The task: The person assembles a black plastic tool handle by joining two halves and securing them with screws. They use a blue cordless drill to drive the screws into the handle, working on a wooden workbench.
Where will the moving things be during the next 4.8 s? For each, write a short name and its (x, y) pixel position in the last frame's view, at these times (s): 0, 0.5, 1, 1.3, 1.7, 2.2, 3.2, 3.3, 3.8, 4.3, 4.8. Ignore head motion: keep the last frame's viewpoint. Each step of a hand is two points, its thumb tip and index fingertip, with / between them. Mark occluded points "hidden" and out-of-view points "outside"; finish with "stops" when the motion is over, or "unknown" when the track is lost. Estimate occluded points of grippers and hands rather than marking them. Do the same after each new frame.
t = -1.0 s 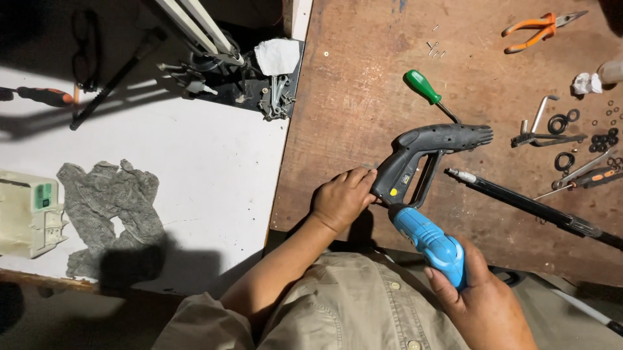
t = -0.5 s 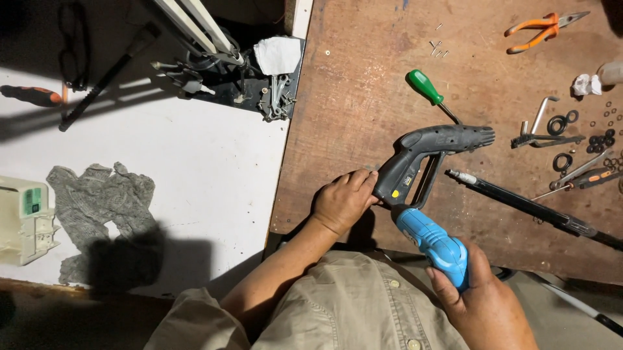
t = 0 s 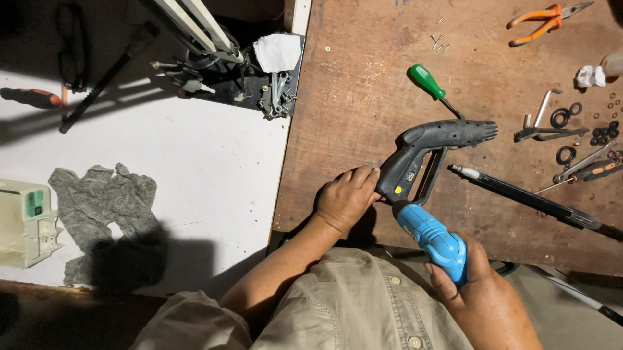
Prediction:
blue cordless drill: (434, 239) (431, 238) (429, 236) (429, 236) (430, 234) (428, 230) (444, 234) (462, 232) (542, 213) (547, 176) (573, 164)
left hand: (376, 198)/(376, 170) (376, 197)/(375, 169) (375, 198)/(376, 170) (374, 197)/(375, 169) (374, 198)/(375, 170) (374, 198)/(375, 170) (375, 195)/(377, 171) (376, 196)/(375, 170) (408, 179)/(394, 148) (427, 65)/(419, 72) (404, 48)/(406, 44)
right hand: (432, 271)/(457, 239) (431, 269)/(455, 238) (430, 269)/(453, 236) (430, 268)/(451, 236) (431, 265)/(450, 232) (429, 262)/(453, 238) (452, 267)/(458, 218) (478, 271)/(480, 223) (559, 242)/(560, 214) (563, 205)/(568, 175) (593, 191)/(595, 164)

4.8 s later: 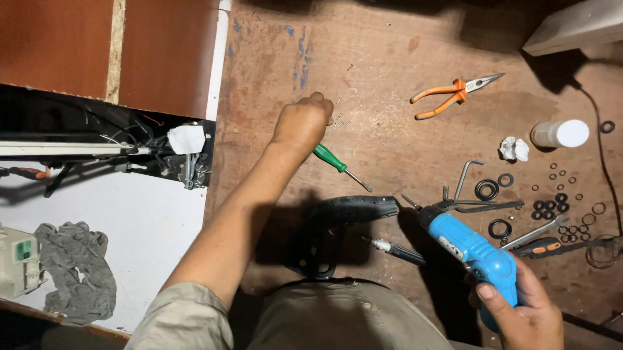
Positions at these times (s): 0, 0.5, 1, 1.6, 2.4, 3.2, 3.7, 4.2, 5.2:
blue cordless drill: (471, 253) (470, 264) (434, 300) (434, 296) (424, 288) (413, 279) (407, 273) (405, 270) (400, 263)
small metal screw: hidden hidden (361, 239) (364, 237) (377, 233) (363, 220) (364, 220) hidden hidden
left hand: (323, 120)/(323, 118) (331, 162)/(328, 162) (358, 231)/(362, 240) (362, 229)/(367, 238) (374, 223)/(388, 230) (360, 227)/(372, 237) (351, 225)/(344, 198) stops
right hand: (482, 287)/(497, 255) (482, 300)/(493, 268) (447, 339)/(458, 297) (447, 337)/(461, 295) (431, 336)/(454, 289) (420, 323)/(437, 275) (411, 316)/(431, 272) (403, 304)/(429, 266) (398, 298)/(427, 268)

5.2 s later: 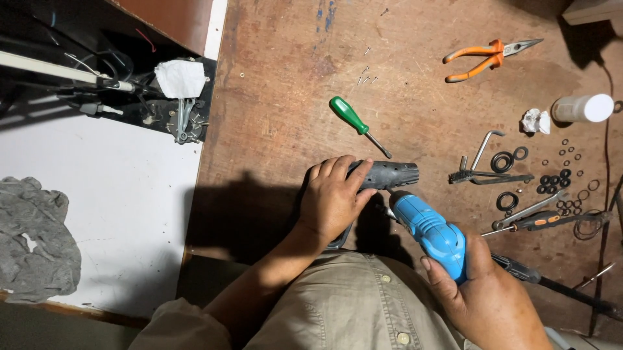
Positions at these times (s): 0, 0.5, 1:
right hand: (430, 268)/(456, 237) (428, 263)/(452, 227) (426, 253)/(448, 223)

